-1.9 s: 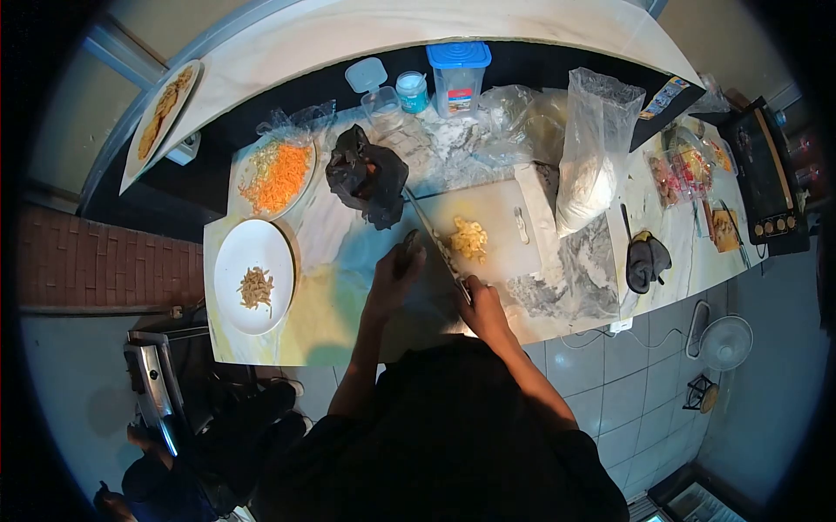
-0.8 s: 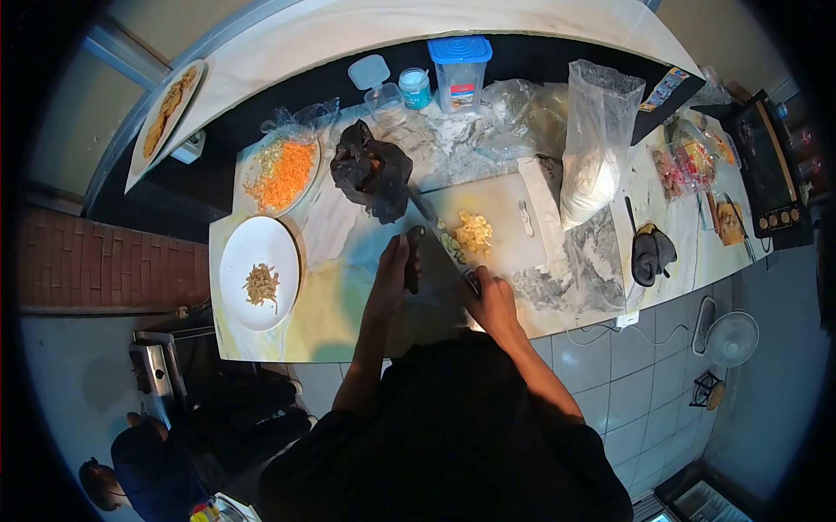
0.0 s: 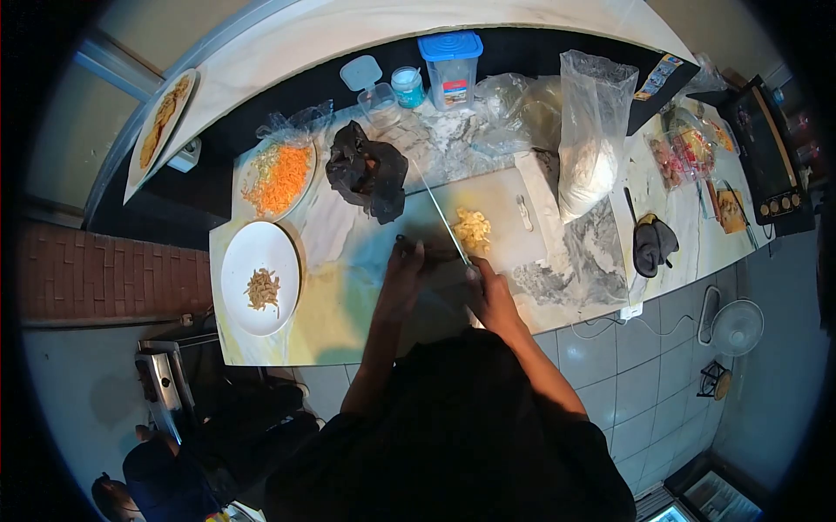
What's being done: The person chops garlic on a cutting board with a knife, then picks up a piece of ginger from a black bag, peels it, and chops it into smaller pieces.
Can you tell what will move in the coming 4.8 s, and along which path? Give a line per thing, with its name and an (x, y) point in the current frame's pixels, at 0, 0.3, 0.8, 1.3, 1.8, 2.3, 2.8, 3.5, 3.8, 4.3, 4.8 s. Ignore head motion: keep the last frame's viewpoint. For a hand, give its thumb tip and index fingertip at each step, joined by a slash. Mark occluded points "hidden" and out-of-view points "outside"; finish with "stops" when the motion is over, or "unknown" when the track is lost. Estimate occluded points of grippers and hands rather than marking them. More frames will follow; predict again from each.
large kitchen knife: (449, 231) (444, 234) (437, 235) (433, 235) (432, 232) (428, 232) (444, 226) (409, 235) (445, 201) (412, 209) (443, 206)
overripe dark-skinned banana: (423, 252) (419, 252) (423, 251) (421, 249) (420, 251) (416, 254) (413, 259) (409, 277) (405, 280) (396, 260) (341, 227)
small strip of banana peel: hidden hidden hidden hidden hidden hidden hidden hidden (440, 232) (419, 243) (366, 198)
left hand: (419, 243)/(421, 241) (418, 243)/(416, 240) (421, 249)/(418, 234) (418, 253)/(412, 236) (415, 257)/(403, 234) (395, 255)/(392, 232) (398, 240)/(404, 235) (387, 233)/(426, 234) (379, 241)/(422, 235) (419, 249)/(418, 242) (360, 203)/(359, 199)
right hand: (470, 270)/(472, 259) (468, 274)/(468, 249) (464, 275)/(466, 240) (458, 276)/(460, 242) (458, 272)/(456, 242) (455, 273)/(448, 249) (468, 262)/(456, 244) (451, 277)/(441, 252) (470, 240)/(463, 217) (447, 250)/(439, 228) (465, 252)/(460, 229)

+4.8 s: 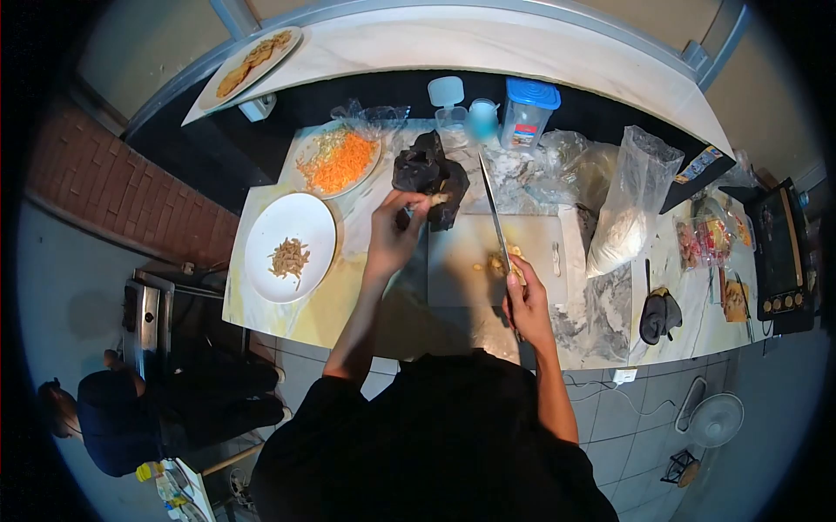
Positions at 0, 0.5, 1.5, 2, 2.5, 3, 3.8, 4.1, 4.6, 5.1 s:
large kitchen knife: (498, 228) (506, 248) (480, 252) (477, 256) (483, 246) (473, 253) (470, 248) (478, 246) (479, 256) (480, 248)
overripe dark-skinned banana: (404, 218) (424, 244) (457, 287) (433, 284) (444, 280) (435, 280) (448, 280) (459, 277) (463, 284) (461, 284)
left hand: (429, 202)/(428, 199) (436, 174)/(430, 170) (453, 260)/(456, 250) (441, 253)/(446, 245) (442, 249)/(444, 243) (447, 252)/(450, 244) (464, 264)/(468, 252) (474, 264)/(476, 253) stops
right hand: (507, 274)/(506, 254) (516, 281)/(518, 266) (495, 295)/(512, 277) (480, 297)/(492, 284) (495, 287)/(503, 263) (486, 287)/(491, 257) (474, 300)/(482, 259) (482, 299)/(493, 257) stops

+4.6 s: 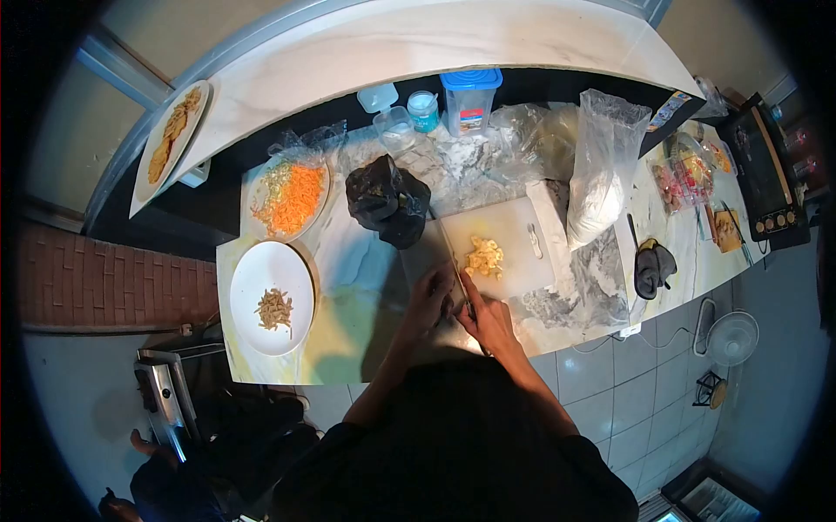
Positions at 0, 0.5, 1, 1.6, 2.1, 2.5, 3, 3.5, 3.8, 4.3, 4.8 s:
large kitchen knife: (455, 262) (454, 255) (452, 260) (452, 265) (454, 256) (450, 258) (430, 258) (441, 261) (446, 261) (463, 260) (472, 242)
overripe dark-skinned banana: (445, 296) (444, 296) (438, 298) (439, 292) (443, 292) (441, 294) (444, 298) (420, 297) (427, 292) (439, 276) (458, 274)
left hand: (451, 275)/(454, 262) (449, 278)/(451, 260) (446, 277)/(447, 258) (445, 275)/(444, 260) (449, 271)/(447, 256) (449, 272)/(447, 258) (453, 280)/(451, 264) (433, 285)/(428, 271) (435, 281)/(438, 270) (430, 254)/(446, 245) (453, 248)/(470, 242)
right hand: (466, 308)/(467, 268) (465, 308)/(466, 267) (464, 308)/(470, 271) (463, 310)/(468, 275) (461, 306)/(475, 262) (462, 310)/(470, 262) (460, 312)/(456, 261) (460, 311)/(453, 259) (460, 311)/(467, 259) (481, 305)/(485, 277) (512, 288)/(502, 285)

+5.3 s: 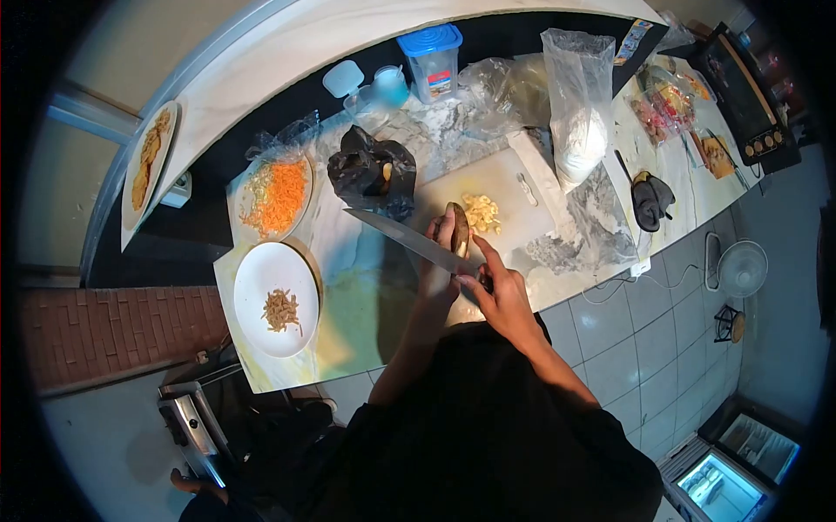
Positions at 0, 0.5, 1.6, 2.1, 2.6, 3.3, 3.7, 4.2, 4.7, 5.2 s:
large kitchen knife: (425, 247) (423, 251) (423, 238) (422, 236) (423, 231) (450, 192) (428, 194) (364, 159) (346, 167) (372, 158)
overripe dark-skinned banana: (458, 234) (454, 238) (456, 244) (460, 247) (464, 258) (462, 272) (438, 261) (423, 264) (410, 260) (406, 251)
left hand: (442, 212)/(452, 210) (446, 228)/(444, 207) (457, 244)/(448, 230) (461, 242)/(457, 237) (460, 247)/(461, 247) (451, 248)/(474, 248) (421, 241)/(444, 234) (406, 245)/(429, 237) (394, 242)/(416, 237) (389, 237)/(409, 226)
right hand: (464, 273)/(480, 230) (464, 281)/(474, 233) (466, 278)/(474, 236) (463, 273)/(474, 234) (468, 266)/(476, 226) (485, 227)/(487, 215) (467, 220)/(474, 216) (392, 179)/(396, 159) (384, 176)/(367, 146) (407, 174)/(405, 148)

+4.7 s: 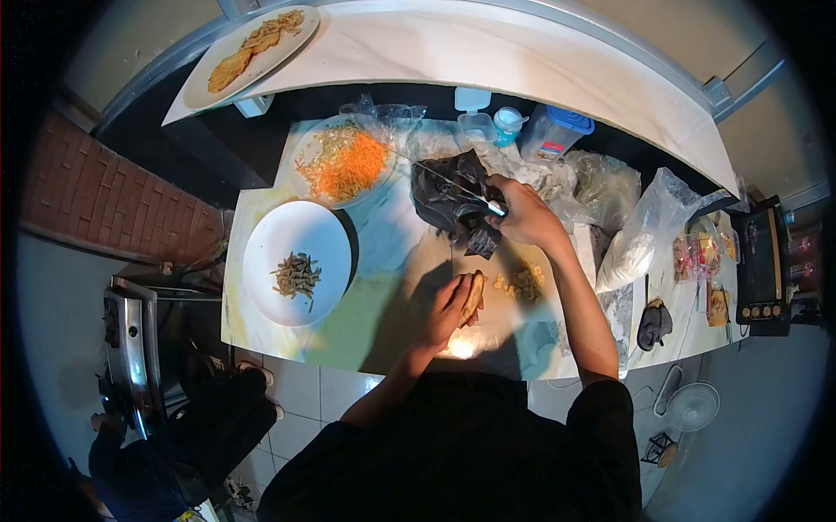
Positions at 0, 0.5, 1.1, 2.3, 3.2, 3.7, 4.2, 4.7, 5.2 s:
large kitchen knife: (460, 187) (493, 196) (530, 262) (508, 255) (515, 258) (518, 257) (520, 261) (521, 247) (503, 236)
overripe dark-skinned banana: (472, 298) (472, 288) (507, 279) (506, 280) (507, 285) (506, 287) (504, 285) (510, 281) (501, 275)
left hand: (466, 276)/(485, 279) (464, 269)/(483, 267) (500, 265)/(511, 252) (507, 278)/(509, 260) (502, 279)/(512, 268) (508, 288)/(507, 272) (503, 284)/(504, 269) (511, 284)/(513, 263) (505, 274)/(508, 263)
right hand: (491, 215)/(488, 179) (519, 228)/(525, 204) (541, 311)/(524, 296) (526, 314)/(525, 293) (533, 308)/(522, 296) (533, 308)/(522, 300) (532, 304)/(519, 310) (533, 297)/(522, 287) (521, 292)/(516, 282)

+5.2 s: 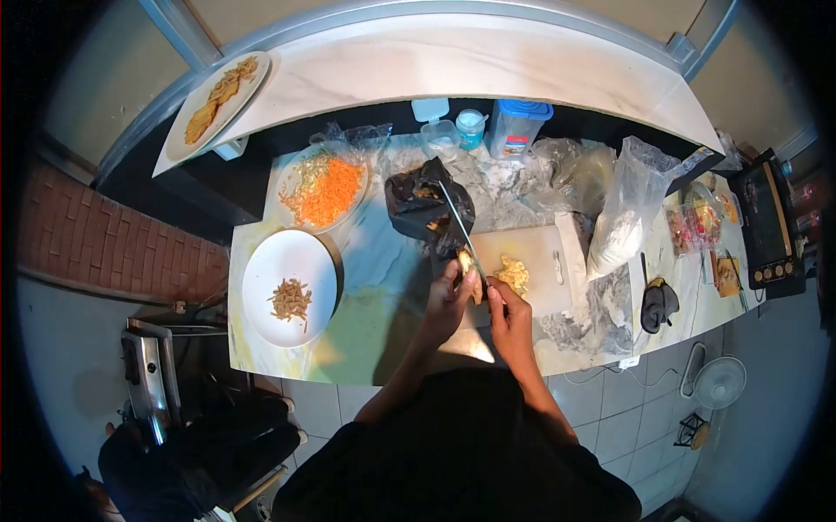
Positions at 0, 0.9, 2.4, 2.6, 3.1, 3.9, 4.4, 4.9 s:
large kitchen knife: (465, 236) (471, 240) (475, 245) (468, 251) (470, 249) (504, 248) (552, 229) (501, 241)
overripe dark-skinned banana: (470, 275) (470, 275) (475, 277) (468, 275) (471, 282) (474, 296) (474, 302) (466, 307)
left hand: (474, 273)/(477, 262) (475, 276)/(484, 264) (469, 269)/(469, 252) (471, 274)/(461, 247) (465, 275)/(458, 251) (472, 291)/(470, 265) (470, 310)/(473, 281) (466, 311)/(475, 288)
right hand: (490, 289)/(486, 280) (497, 287)/(487, 287) (502, 288)/(498, 276) (495, 294)/(491, 280) (497, 295)/(490, 286) (523, 283)/(515, 275) (566, 267)/(551, 282) (523, 277)/(516, 298)

